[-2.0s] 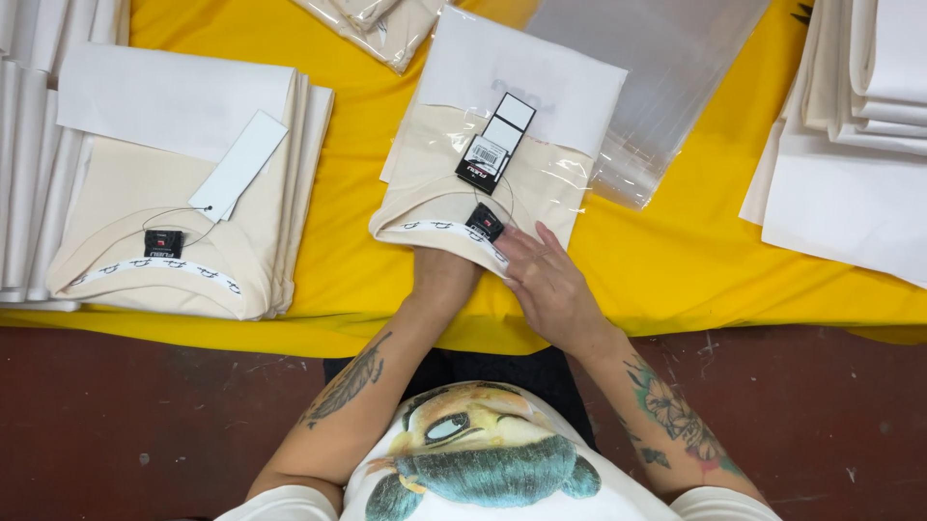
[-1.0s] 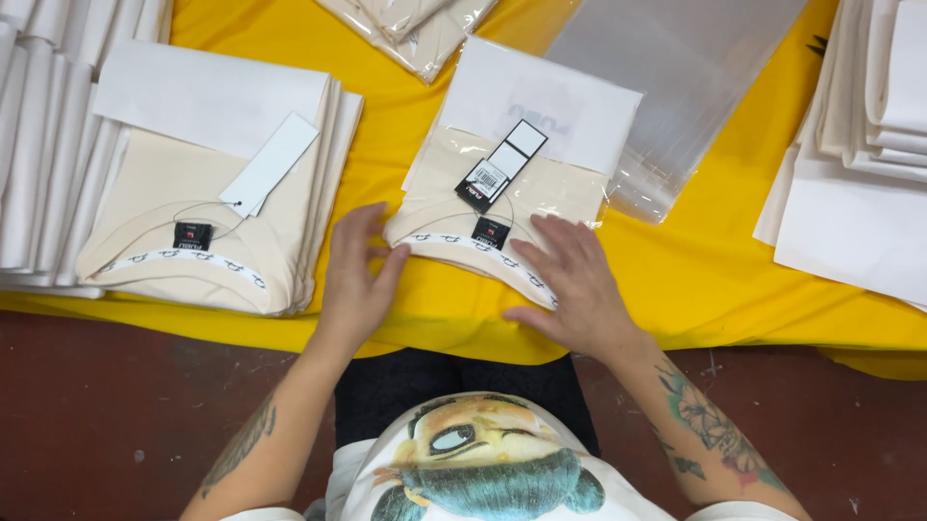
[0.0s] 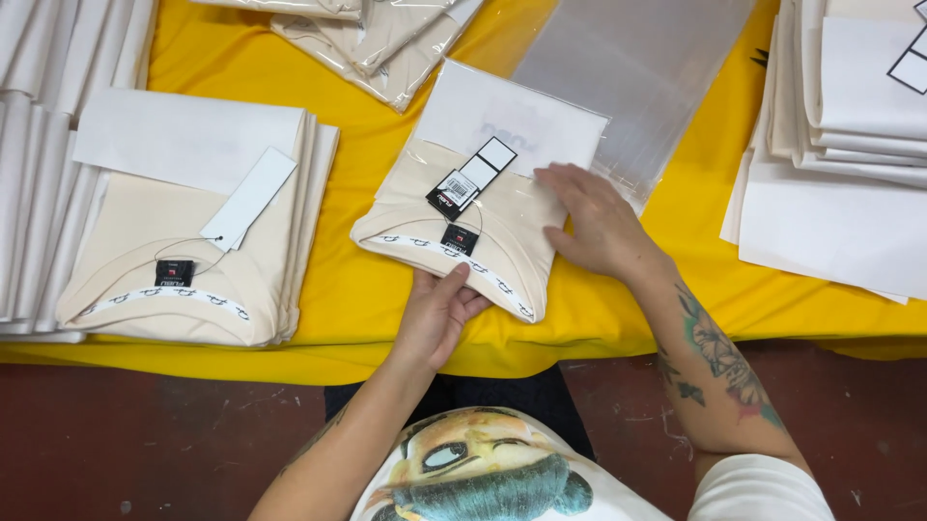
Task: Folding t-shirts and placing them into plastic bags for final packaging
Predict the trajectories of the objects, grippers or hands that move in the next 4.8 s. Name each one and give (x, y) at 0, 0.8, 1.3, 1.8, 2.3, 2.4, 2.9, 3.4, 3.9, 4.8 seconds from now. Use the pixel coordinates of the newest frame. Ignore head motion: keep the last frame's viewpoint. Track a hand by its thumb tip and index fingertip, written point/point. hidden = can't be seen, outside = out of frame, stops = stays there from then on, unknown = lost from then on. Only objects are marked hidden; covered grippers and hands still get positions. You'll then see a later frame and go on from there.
folded cream t-shirt with tags: (478, 191) (475, 189) (477, 174) (505, 151) (532, 144) (531, 147) (534, 161) (501, 147) (505, 144) (533, 158)
clear plastic bag: (500, 137) (498, 135) (498, 126) (509, 151) (529, 148) (531, 145) (516, 177) (494, 189) (495, 186) (515, 192)
left hand: (461, 261)/(448, 240) (459, 263)/(448, 239) (460, 250)/(449, 224) (469, 235)/(464, 211) (430, 253)/(430, 234) (440, 246)/(438, 228) (487, 208)/(485, 193) (496, 207)/(503, 202) (511, 197)/(496, 189) (497, 206)/(493, 202)
right hand: (551, 224)/(540, 171) (503, 177)/(508, 176) (480, 202)/(490, 206) (440, 301)/(439, 289) (425, 294)/(446, 263) (416, 283)/(446, 220) (386, 277)/(384, 270) (397, 346)/(399, 349) (510, 304)/(504, 291) (465, 349)/(471, 355)

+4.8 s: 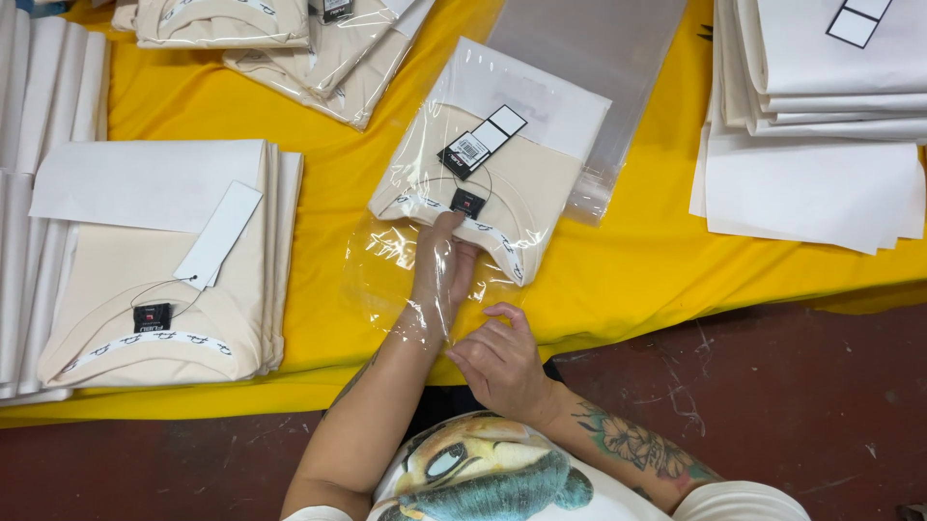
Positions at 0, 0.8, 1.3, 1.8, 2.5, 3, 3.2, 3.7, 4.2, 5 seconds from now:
folded cream t-shirt with tags: (492, 156) (470, 97) (462, 143) (477, 149) (469, 144) (459, 132) (465, 135) (459, 138) (465, 140) (463, 151)
clear plastic bag: (475, 191) (463, 141) (453, 184) (467, 196) (460, 191) (452, 181) (458, 183) (455, 187) (461, 184) (461, 194)
left hand: (463, 207)/(460, 204) (502, 195)/(510, 136) (500, 254)/(520, 223) (489, 267)/(505, 251) (382, 282)/(388, 265) (355, 276)/(371, 257) (350, 282)/(357, 267) (372, 290)/(385, 281) (413, 244)/(435, 218) (443, 309)/(445, 307)
right hand: (446, 351)/(453, 356) (395, 427)/(399, 420) (505, 292)/(526, 264) (491, 215)/(487, 179) (452, 242)/(457, 185) (451, 238)/(432, 217) (448, 238)/(436, 220) (419, 222)/(400, 207) (474, 171)/(469, 145) (418, 261)/(404, 222)

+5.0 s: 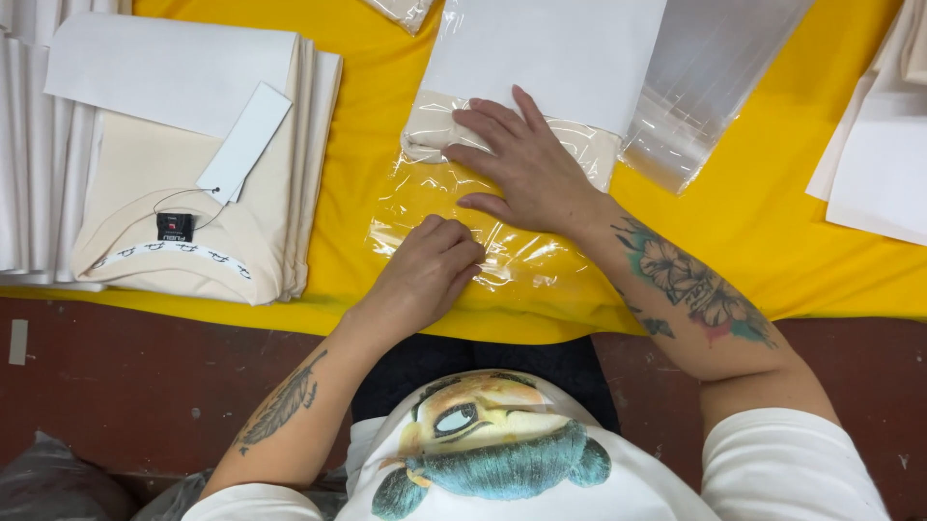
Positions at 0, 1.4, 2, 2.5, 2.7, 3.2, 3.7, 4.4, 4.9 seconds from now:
folded cream t-shirt with tags: (533, 69) (521, 79) (558, 82) (557, 95) (553, 87) (553, 82) (545, 93) (546, 104) (545, 94)
clear plastic bag: (521, 127) (507, 139) (546, 141) (545, 153) (542, 148) (546, 137) (543, 146) (544, 133) (545, 109)
left hand: (478, 262)/(481, 260) (338, 407)/(335, 414) (551, 137)/(566, 100) (615, 81)/(632, 38) (660, 75)/(671, 24) (598, 38)/outside (435, 250)/(475, 231) (451, 221)/(464, 215) (440, 170)/(451, 172)
right hand: (458, 202)/(447, 153) (554, 271)/(537, 226) (638, 300)/(623, 290) (589, 307)/(594, 251) (578, 307)/(579, 232) (590, 282)/(585, 229) (619, 282)/(589, 248) (616, 278)/(634, 217) (629, 225)/(643, 199)

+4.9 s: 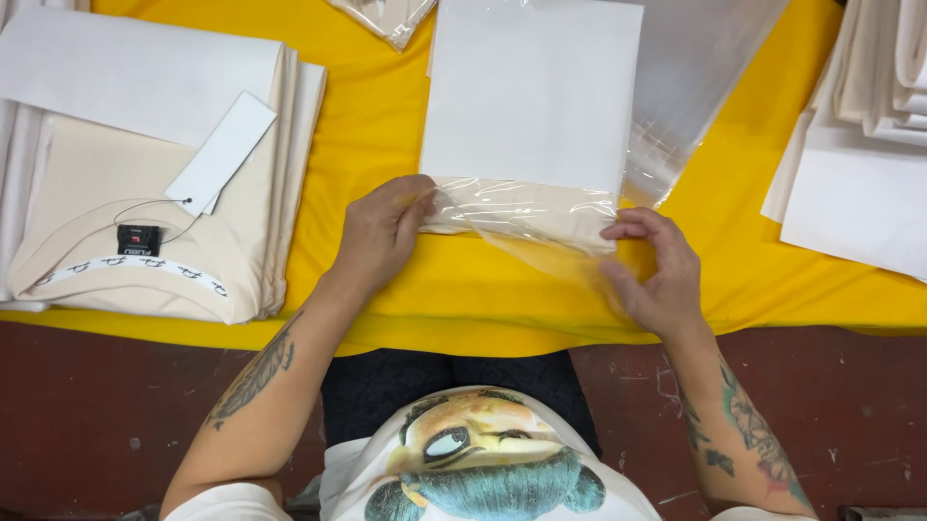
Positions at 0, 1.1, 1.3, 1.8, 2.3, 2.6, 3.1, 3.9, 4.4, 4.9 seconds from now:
folded cream t-shirt with tags: (530, 123) (527, 109) (532, 108) (544, 100) (531, 99) (576, 103) outside hidden hidden hidden
clear plastic bag: (530, 137) (527, 109) (531, 108) (545, 100) (531, 99) (578, 105) outside hidden hidden hidden
folded cream t-shirt with tags: (145, 166) (145, 166) (145, 166) (145, 166) (145, 166) (145, 166) (145, 166) (145, 166) (157, 177) (337, 224)
clear plastic bag: hidden hidden hidden hidden hidden hidden (689, 21) (628, 22) stops
left hand: (427, 192)/(438, 194) (538, 266)/(544, 246) (571, 262)/(579, 215) (537, 172)/(525, 130) (468, 170)/(475, 129) (474, 186)/(490, 133) outside (100, 322)/(44, 314) (138, 304)/(131, 292) (284, 348)/(272, 329)
right hand: (607, 248)/(619, 223) (626, 179)/(622, 194) (625, 179)/(620, 194) (589, 187)/(598, 174) (586, 201)/(597, 157) (593, 162)/(623, 154) (560, 105)/(583, 55) (216, 6)/(218, 5) (158, 68)/(178, 43) (378, 161)/(350, 89)

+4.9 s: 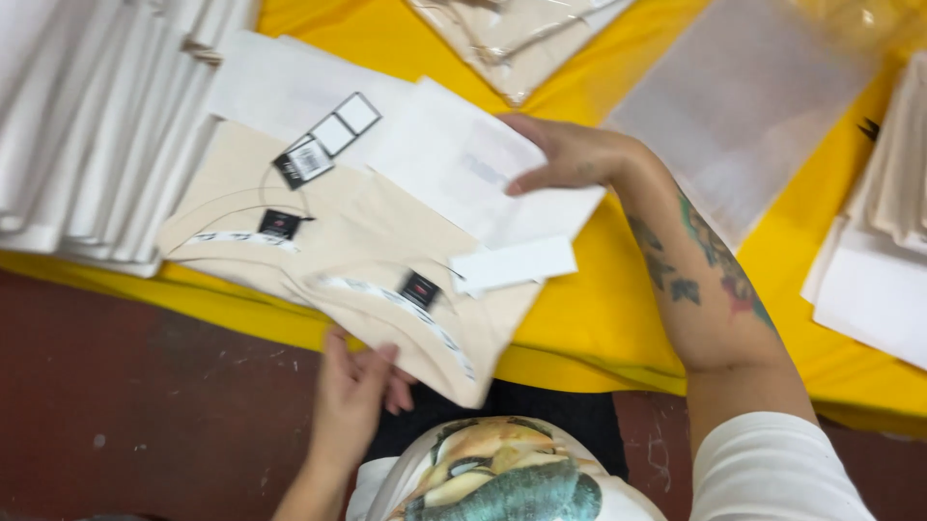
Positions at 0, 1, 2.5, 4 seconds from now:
folded cream t-shirt with tags: (452, 243) (555, 285) stops
clear plastic bag: (731, 123) (747, 147) (746, 146) (669, 111)
left hand: (388, 347)/(374, 329) (641, 153)/(646, 125) (670, 127)/(662, 134) (563, 95)/(594, 52)
right hand: (509, 195)/(486, 132) (695, 139)/(685, 145) (734, 129)/(726, 138) (640, 213)/(642, 180)

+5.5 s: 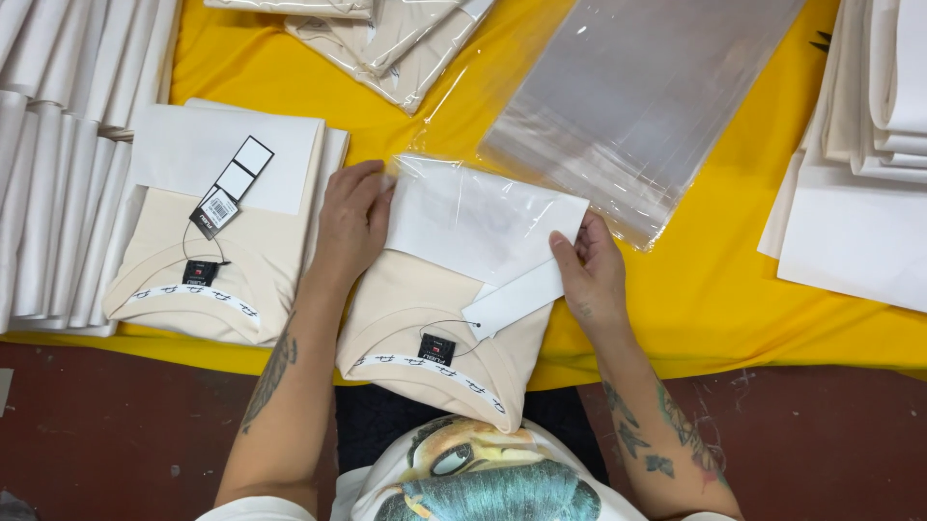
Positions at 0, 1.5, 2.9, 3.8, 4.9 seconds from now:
folded cream t-shirt with tags: (461, 289) (448, 300) stops
clear plastic bag: (514, 123) (558, 123) (582, 112) (595, 128) (592, 210)
left hand: (384, 192)/(388, 175) (503, 193)/(531, 177) (479, 153)/(506, 179) (471, 145)/(504, 167) (499, 227)/(530, 223)
right hand: (554, 234)/(562, 212) (500, 201)/(535, 170) (501, 189)/(533, 169) (516, 174)/(532, 160) (547, 213)/(541, 207)

